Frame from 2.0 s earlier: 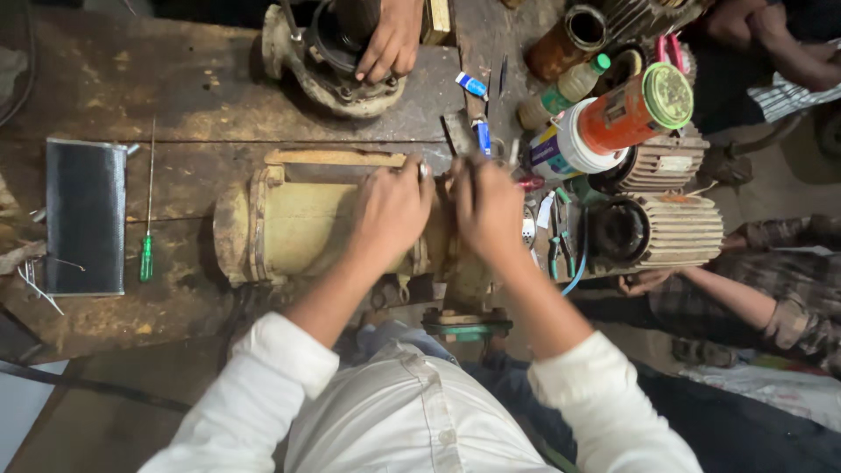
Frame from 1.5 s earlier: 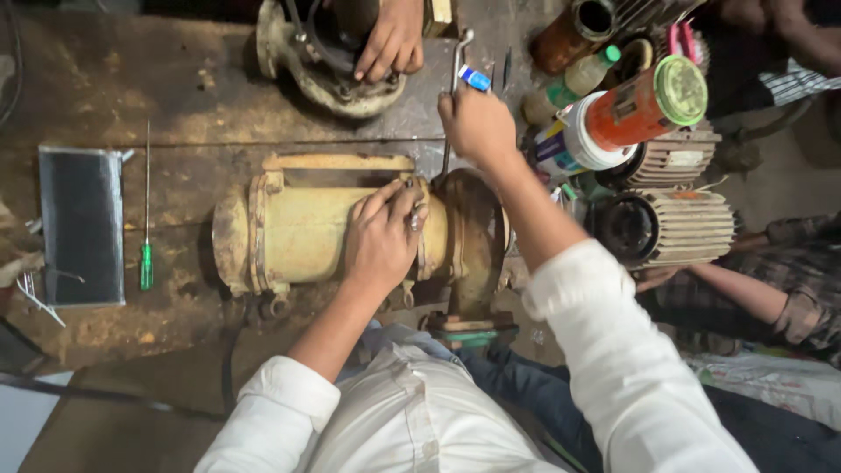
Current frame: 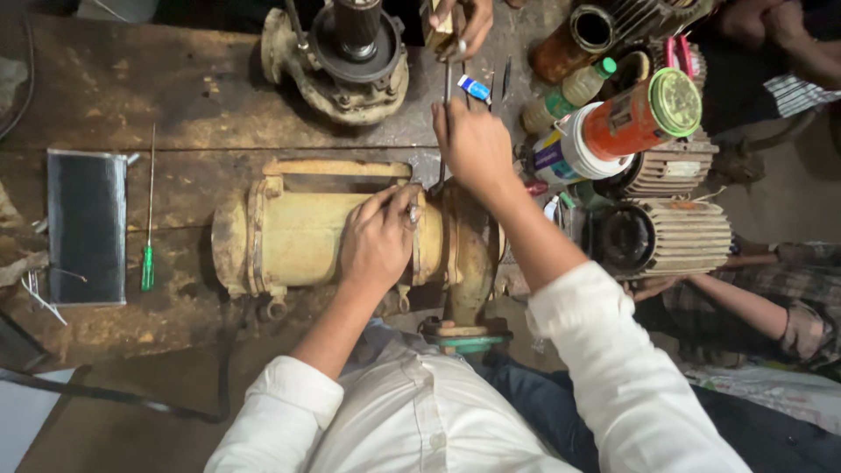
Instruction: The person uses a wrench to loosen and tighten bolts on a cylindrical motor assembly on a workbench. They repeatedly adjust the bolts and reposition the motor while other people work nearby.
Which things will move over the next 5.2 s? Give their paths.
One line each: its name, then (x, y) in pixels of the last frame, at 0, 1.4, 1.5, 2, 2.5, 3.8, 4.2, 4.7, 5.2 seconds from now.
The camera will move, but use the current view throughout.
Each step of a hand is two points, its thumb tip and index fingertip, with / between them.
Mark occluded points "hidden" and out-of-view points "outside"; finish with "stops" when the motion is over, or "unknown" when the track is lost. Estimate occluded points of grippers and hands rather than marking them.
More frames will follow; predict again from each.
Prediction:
long ring wrench: (445, 118) (452, 113) (448, 111) (477, 148) (467, 217) (465, 165) (457, 147) (453, 137) (481, 180)
left hand: (415, 214)/(413, 185) (418, 207)/(412, 194) (418, 204)/(412, 191) (418, 209)/(407, 196) (423, 207)/(416, 186) (433, 221)/(425, 216) (438, 218)/(425, 223) (444, 218)/(430, 209) (417, 212)/(419, 200)
right hand: (433, 104)/(450, 117) (436, 108)/(452, 94) (432, 102)/(449, 91) (454, 144)/(469, 145) (449, 203)/(458, 196) (439, 110)/(445, 157) (434, 82)/(450, 112) (429, 59)/(446, 90) (476, 126)/(474, 167)

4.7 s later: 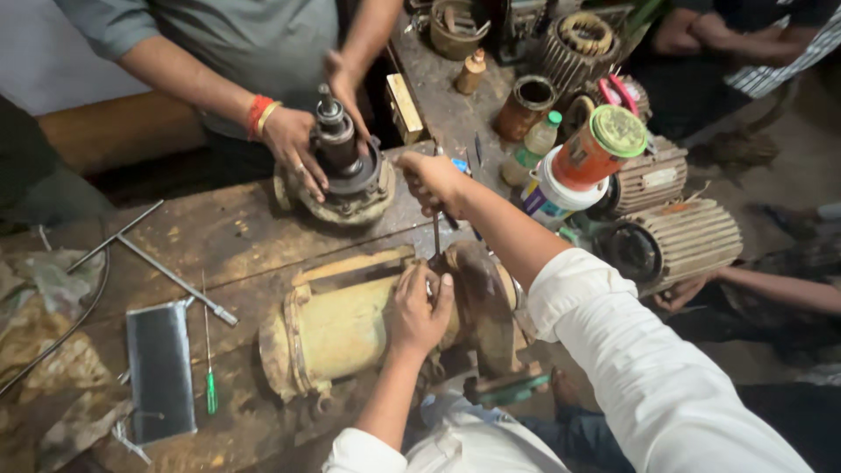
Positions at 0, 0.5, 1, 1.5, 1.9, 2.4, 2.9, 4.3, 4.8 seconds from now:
long ring wrench: (436, 208) (467, 236) (475, 273) (468, 273) (452, 259) (446, 259) (442, 253) (435, 221) (435, 219)
small steel wrench: (428, 288) hidden hidden hidden (419, 268) hidden hidden (413, 271) (415, 274)
left hand: (447, 276)/(434, 272) (421, 278)/(422, 267) (426, 273)/(426, 265) (430, 269)/(432, 257) (439, 271)/(422, 246) (428, 257)/(414, 236) (428, 259)/(420, 244) (431, 247)/(420, 259) (425, 262)/(417, 265)
right hand: (400, 155)/(419, 174) (448, 195)/(458, 227) (492, 252)/(482, 282) (464, 236)/(453, 260) (427, 228)/(436, 255) (419, 224)/(422, 254) (414, 215)/(423, 243) (397, 183)/(411, 215) (391, 174)/(408, 198)

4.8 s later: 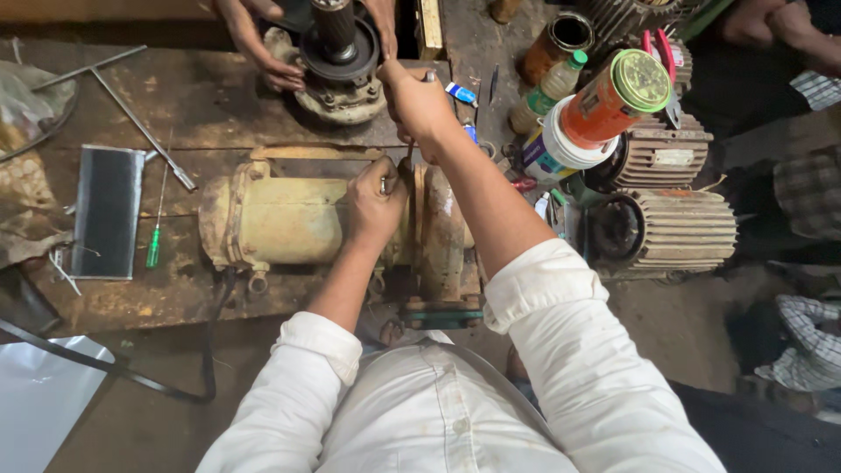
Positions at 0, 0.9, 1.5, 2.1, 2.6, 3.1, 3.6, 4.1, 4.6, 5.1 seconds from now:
long ring wrench: (415, 126) (437, 151) (454, 164) (430, 152) (433, 143) (430, 132) (433, 128) (434, 188) (363, 115) (329, 152)
small steel wrench: (384, 185) hidden hidden hidden hidden hidden hidden (398, 181) (367, 158) (335, 160)
steel-handled hammer: (532, 264) (532, 264) (532, 264) (532, 264) (532, 264) (532, 264) (532, 264) (532, 264) (524, 249) (548, 248)
left hand: (397, 176)/(388, 177) (375, 171)/(375, 156) (385, 173)/(380, 152) (390, 175)/(391, 168) (386, 172)/(390, 167) (387, 172)/(390, 170) (390, 175)/(391, 182) (408, 190)/(407, 160) (396, 142)/(384, 153) (334, 175)/(323, 159)
right hand: (379, 61)/(391, 93) (420, 106)/(423, 152) (459, 116)/(449, 154) (424, 97)/(420, 142) (407, 88)/(413, 129) (401, 78)/(410, 116) (404, 76)/(416, 113) (420, 152)/(413, 178) (520, 239)/(537, 232) (545, 266)/(544, 274)

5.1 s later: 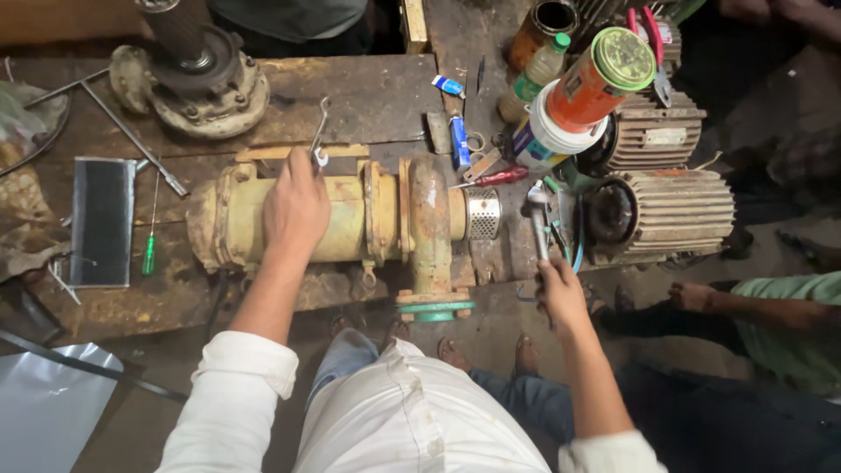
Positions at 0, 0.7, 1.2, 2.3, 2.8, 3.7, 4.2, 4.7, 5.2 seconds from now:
long ring wrench: (313, 151) (319, 156) (322, 155) (461, 228) (504, 266) (467, 221) (422, 180) (428, 213) (407, 194)
small steel wrench: (319, 159) hidden hidden (417, 243) (356, 155) (379, 172) hidden hidden hidden
steel-handled hammer: (540, 236) (508, 232) (499, 219) hidden (520, 264) stops
left hand: (319, 174)/(308, 159) (318, 180)/(312, 157) (321, 179)/(313, 158) (413, 235)/(418, 213) (339, 119)/(350, 139) (377, 173)/(380, 177) (376, 173)/(379, 169) (364, 171)/(370, 169) (374, 192)/(374, 175)
right hand: (539, 255)/(538, 263) (551, 231)/(548, 238) (546, 225)/(539, 241) (456, 214)/(435, 210) (543, 256)/(516, 261) (485, 213)/(475, 220) (402, 169)/(412, 173) (406, 193)/(412, 195) (380, 172)/(393, 174)

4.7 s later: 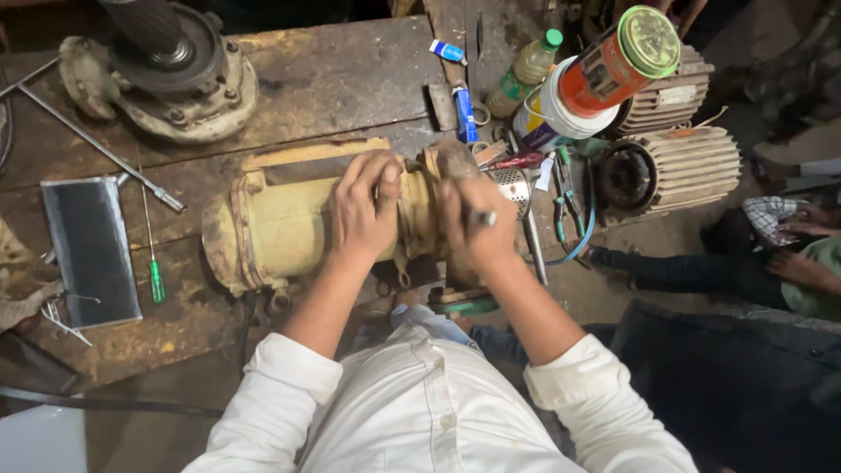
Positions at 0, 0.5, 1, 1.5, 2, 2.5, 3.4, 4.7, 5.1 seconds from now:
long ring wrench: (467, 206) (451, 193) (430, 197) (428, 191) (487, 189) (461, 172) (426, 150) (425, 104) (426, 110)
small steel wrench: hidden hidden hidden hidden hidden hidden (392, 164) hidden (404, 129)
left hand: (393, 167)/(393, 161) (409, 191)/(398, 167) (417, 199)/(394, 176) (426, 173)/(407, 153) (430, 143)/(412, 124) (436, 143)/(414, 125) (427, 156)/(412, 144) (396, 157)/(397, 150) (392, 156)/(398, 155)
right hand: (441, 187)/(447, 189) (423, 174)/(433, 172) (403, 171)/(402, 200) (399, 162)/(392, 196) (448, 199)/(459, 167) (402, 178)/(413, 162) (432, 163)/(446, 162) (416, 104)/(432, 96) (416, 89)/(430, 82)

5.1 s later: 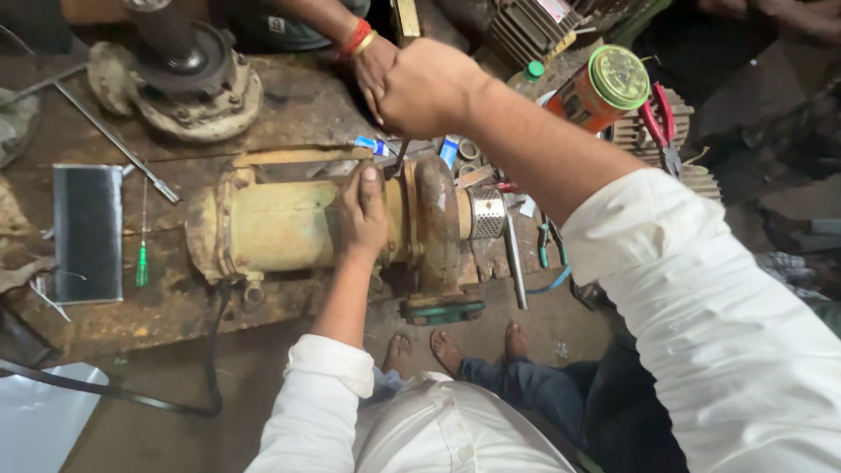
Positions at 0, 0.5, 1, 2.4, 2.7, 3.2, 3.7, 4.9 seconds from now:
yellow cylindrical pump motor assembly: (336, 223) (336, 223) (336, 223) (365, 220) (358, 228) (364, 227) (355, 227) (333, 220)
long ring wrench: (407, 129) (410, 133) (411, 147) (419, 206) (370, 307) (497, 326) hidden (512, 211)
left hand: (369, 168)/(379, 169) (372, 172)/(382, 173) (371, 145)/(379, 156) (243, 291)/(231, 297) (246, 298)/(237, 301) (254, 301)/(255, 296) (263, 288)/(262, 300) (195, 225)/(180, 250)
right hand: (398, 109)/(412, 104) (402, 134)/(427, 111) (417, 140)/(433, 149) (405, 209)/(397, 182) (383, 288)/(369, 276) (468, 329)/(483, 295) (459, 321)/(462, 290) (474, 207)/(478, 197)

